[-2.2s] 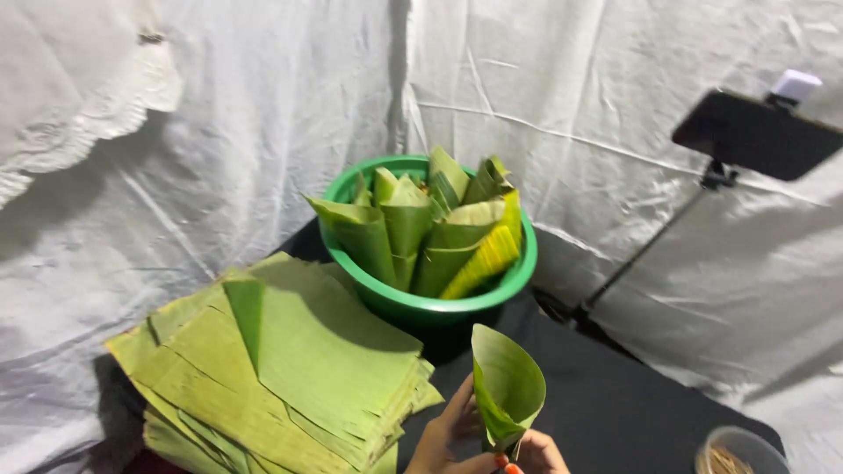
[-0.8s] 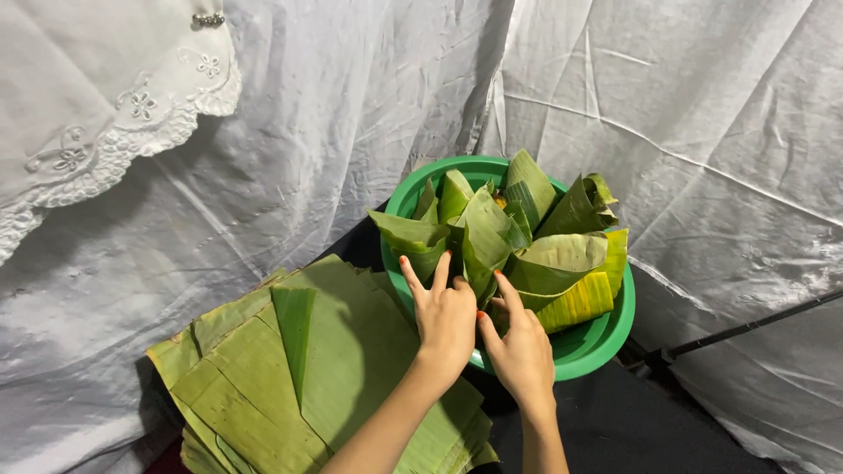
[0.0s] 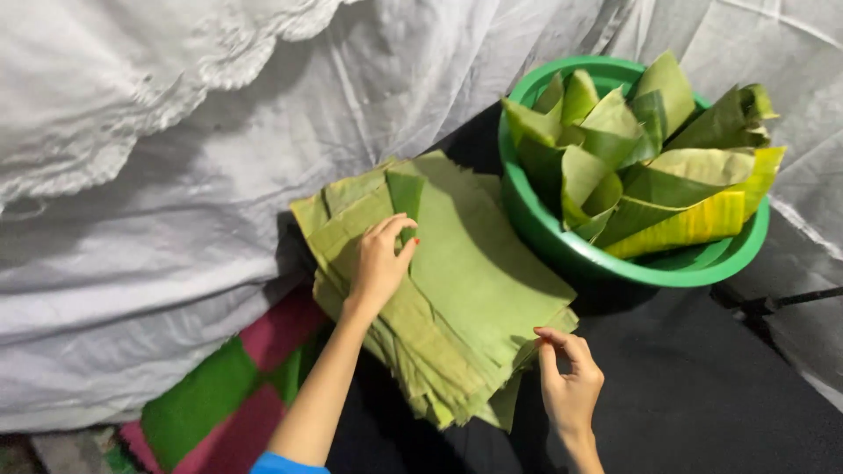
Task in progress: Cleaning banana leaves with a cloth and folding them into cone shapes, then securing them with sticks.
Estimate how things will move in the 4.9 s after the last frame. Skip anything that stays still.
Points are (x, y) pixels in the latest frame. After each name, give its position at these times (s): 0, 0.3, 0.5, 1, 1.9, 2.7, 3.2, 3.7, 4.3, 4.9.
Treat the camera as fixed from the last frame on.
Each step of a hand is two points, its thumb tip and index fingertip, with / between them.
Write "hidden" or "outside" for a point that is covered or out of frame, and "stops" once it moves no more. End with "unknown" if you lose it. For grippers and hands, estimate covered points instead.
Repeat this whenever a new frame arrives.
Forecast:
green banana leaf: (477, 270) (483, 267) (478, 268) (461, 264) (505, 293) (490, 292) (614, 382) outside outside outside
left hand: (415, 243)/(416, 226) (433, 255)/(404, 220) (418, 246)/(394, 217) (397, 274)/(356, 234) (392, 210)/(391, 239) (373, 259)/(406, 217) (480, 322)/(526, 279) (587, 438)/(622, 407) (584, 442)/(613, 411) (572, 438)/(625, 382)
right hand: (542, 341)/(536, 332) (530, 351)/(533, 340) (518, 347)/(529, 346) (521, 354)/(551, 339) (558, 388)/(562, 379) (592, 344)/(585, 343) outside/(739, 468) outside outside outside

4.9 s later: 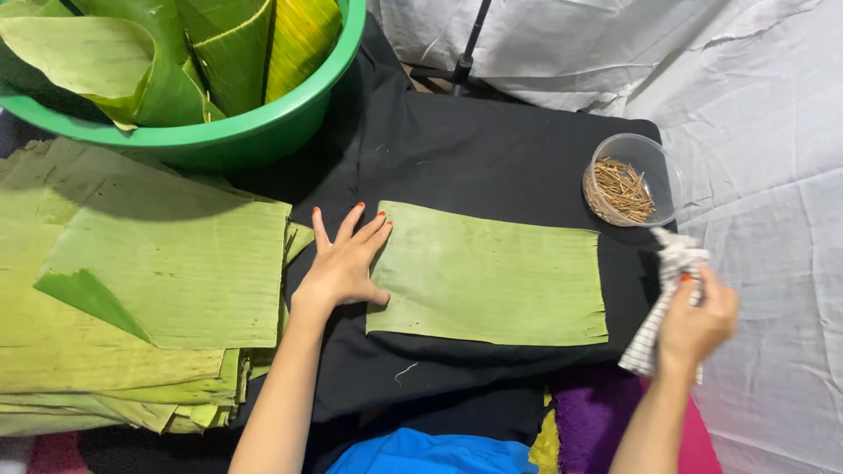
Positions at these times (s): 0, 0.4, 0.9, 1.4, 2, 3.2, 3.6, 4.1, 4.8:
white checkered cloth: (665, 303) (565, 293) (420, 279) (536, 286) (545, 285) (488, 282) (507, 312) (423, 299) (419, 281)
left hand: (380, 303)/(386, 224) (381, 302)/(382, 227) (376, 301)/(369, 225) stops
right hand: (689, 285)/(699, 267) (553, 267)/(567, 245) (376, 256)/(386, 227) (515, 266)/(527, 246) (523, 261)/(532, 238) (462, 263)/(472, 240) (480, 293)/(489, 272) (389, 281)/(391, 254) (387, 264)/(389, 235)

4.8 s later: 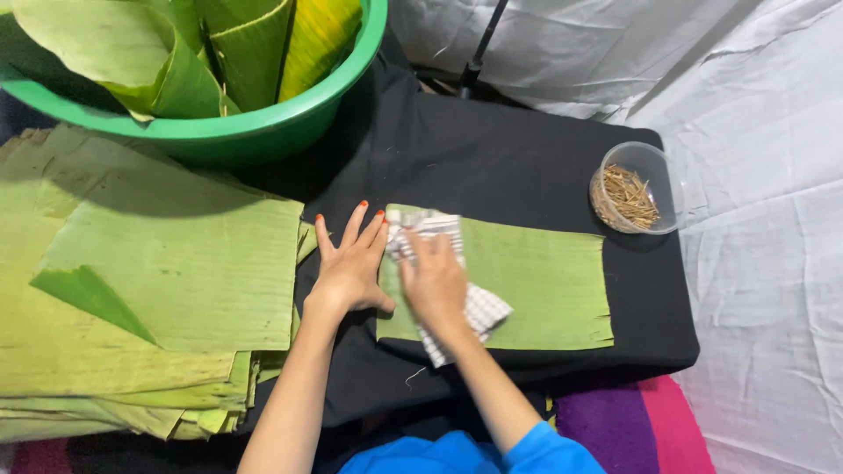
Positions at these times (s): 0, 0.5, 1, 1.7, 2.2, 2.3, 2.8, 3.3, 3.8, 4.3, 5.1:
green banana leaf: (498, 283) (490, 281) (500, 285) (502, 282) (512, 291) (512, 290) (509, 291) (541, 233) (535, 278) (523, 298) (510, 298)
white checkered cloth: (444, 282) (582, 284) (681, 308) (694, 322) (694, 322) (694, 322) (694, 322) (694, 322) (694, 322) (694, 322) (692, 315)
left hand: (387, 309)/(381, 227) (388, 308)/(381, 225) (390, 308)/(393, 225) (396, 255)/(389, 220) (394, 254)/(387, 220) (400, 255)/(392, 220) (398, 256)/(399, 232) (412, 217)/(416, 202) (406, 284)/(417, 278) (419, 323)/(413, 326) (421, 296)/(418, 231)
right hand: (403, 264)/(405, 234) (554, 257)/(562, 241) (654, 280)/(663, 263) (601, 280)/(611, 266) (620, 290)/(621, 280) (620, 291)/(620, 279) (617, 293)/(619, 271) (669, 271)/(675, 251) (644, 285)/(649, 281) (629, 315)/(622, 312) (693, 290)/(711, 278)

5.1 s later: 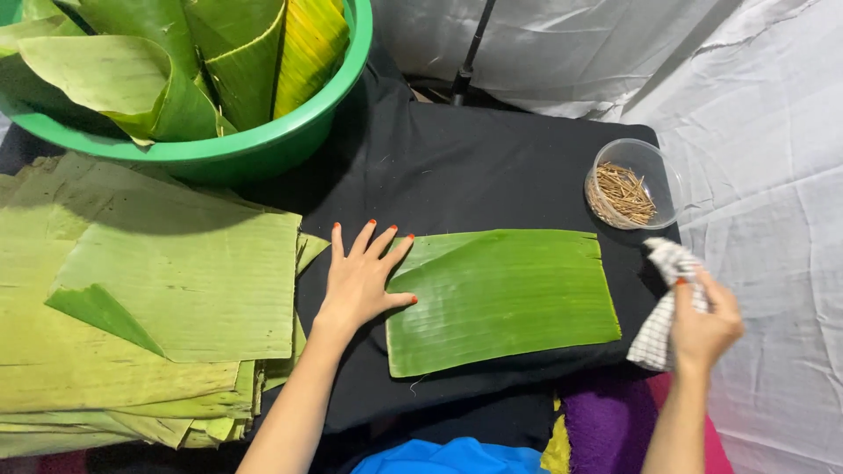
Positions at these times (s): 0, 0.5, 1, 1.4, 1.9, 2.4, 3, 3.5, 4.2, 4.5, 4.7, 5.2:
white checkered cloth: (672, 305) (557, 281) (480, 284) (512, 283) (521, 280) (488, 286) (430, 296) (563, 289) (481, 290) (560, 287) (486, 286) (557, 282)
left hand: (413, 299)/(408, 236) (407, 300)/(391, 226) stops
right hand: (684, 284)/(700, 270) (539, 265)/(550, 247) (461, 264)/(467, 247) (497, 256)/(499, 243) (515, 253)/(520, 238) (475, 262)/(477, 244) (404, 279)/(403, 251) (555, 265)/(565, 250) (461, 269)/(464, 250) (549, 263)/(561, 249) (462, 263)/(470, 246) (541, 252)/(549, 241)

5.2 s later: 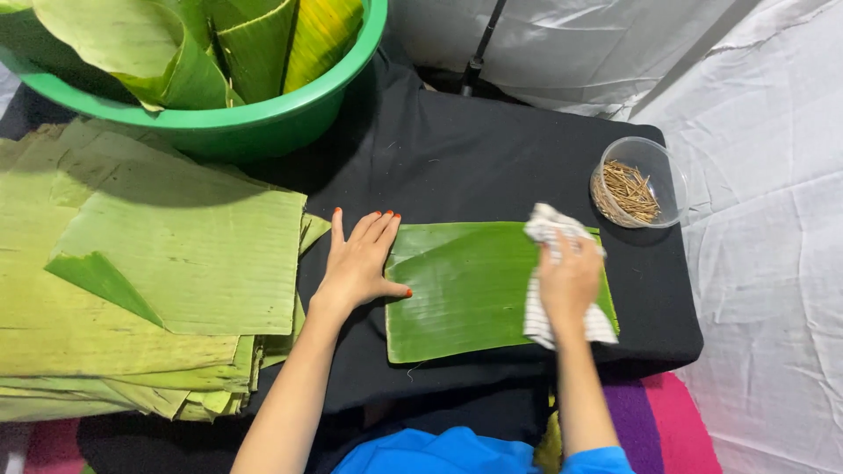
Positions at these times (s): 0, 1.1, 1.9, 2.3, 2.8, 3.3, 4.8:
green banana leaf: (498, 287) (493, 289) (498, 269) (519, 253) (497, 255) (496, 259) (476, 281)
white checkered cloth: (565, 276) (660, 315) stops
left hand: (411, 295)/(395, 219) (372, 317)/(410, 284) (401, 246)/(416, 236) (375, 227)/(390, 220) (385, 251)/(378, 222) (377, 271)/(402, 255) (443, 262)/(452, 246)
right hand: (546, 248)/(556, 237) (580, 279)/(606, 268) (594, 323)/(587, 287) (620, 350)/(613, 291) (587, 270)/(596, 252) (596, 270)/(598, 259) (508, 337)/(511, 290)

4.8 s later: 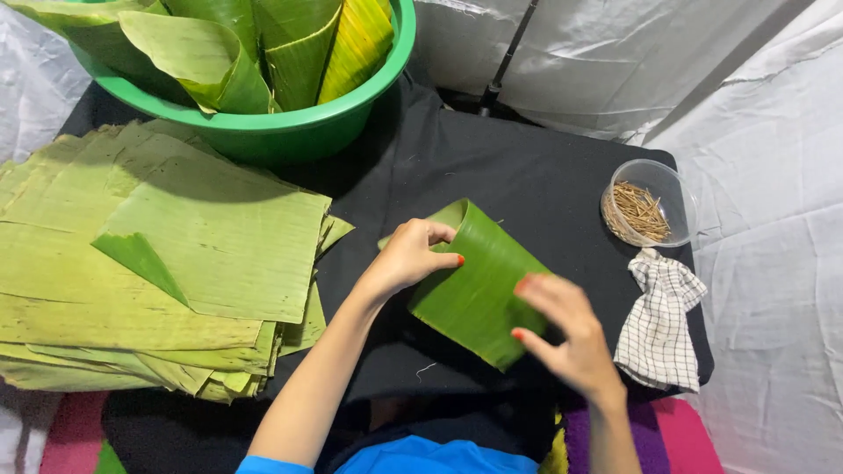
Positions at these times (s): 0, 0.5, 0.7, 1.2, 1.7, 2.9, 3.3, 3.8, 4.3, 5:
green banana leaf: (485, 282) (509, 268) (514, 255) (495, 267) (513, 245) (491, 257) (490, 256) (484, 253) (513, 250) (619, 223)
left hand: (454, 263)/(463, 249) (488, 267)/(484, 221) (461, 248)/(466, 204) (454, 245)/(463, 253) (466, 254)/(486, 250) (477, 261)/(466, 283) (478, 268)/(486, 279) (476, 273)/(472, 278) (511, 261)/(507, 265) (611, 226)/(607, 233)
right hand: (514, 337)/(517, 291) (530, 301)/(539, 255) (539, 297)/(551, 268) (501, 311)/(510, 291) (504, 302)/(516, 305) (493, 311)/(503, 317) (488, 311)/(502, 318) (484, 317)/(489, 301) (549, 302)/(530, 282) (692, 261)/(682, 247)

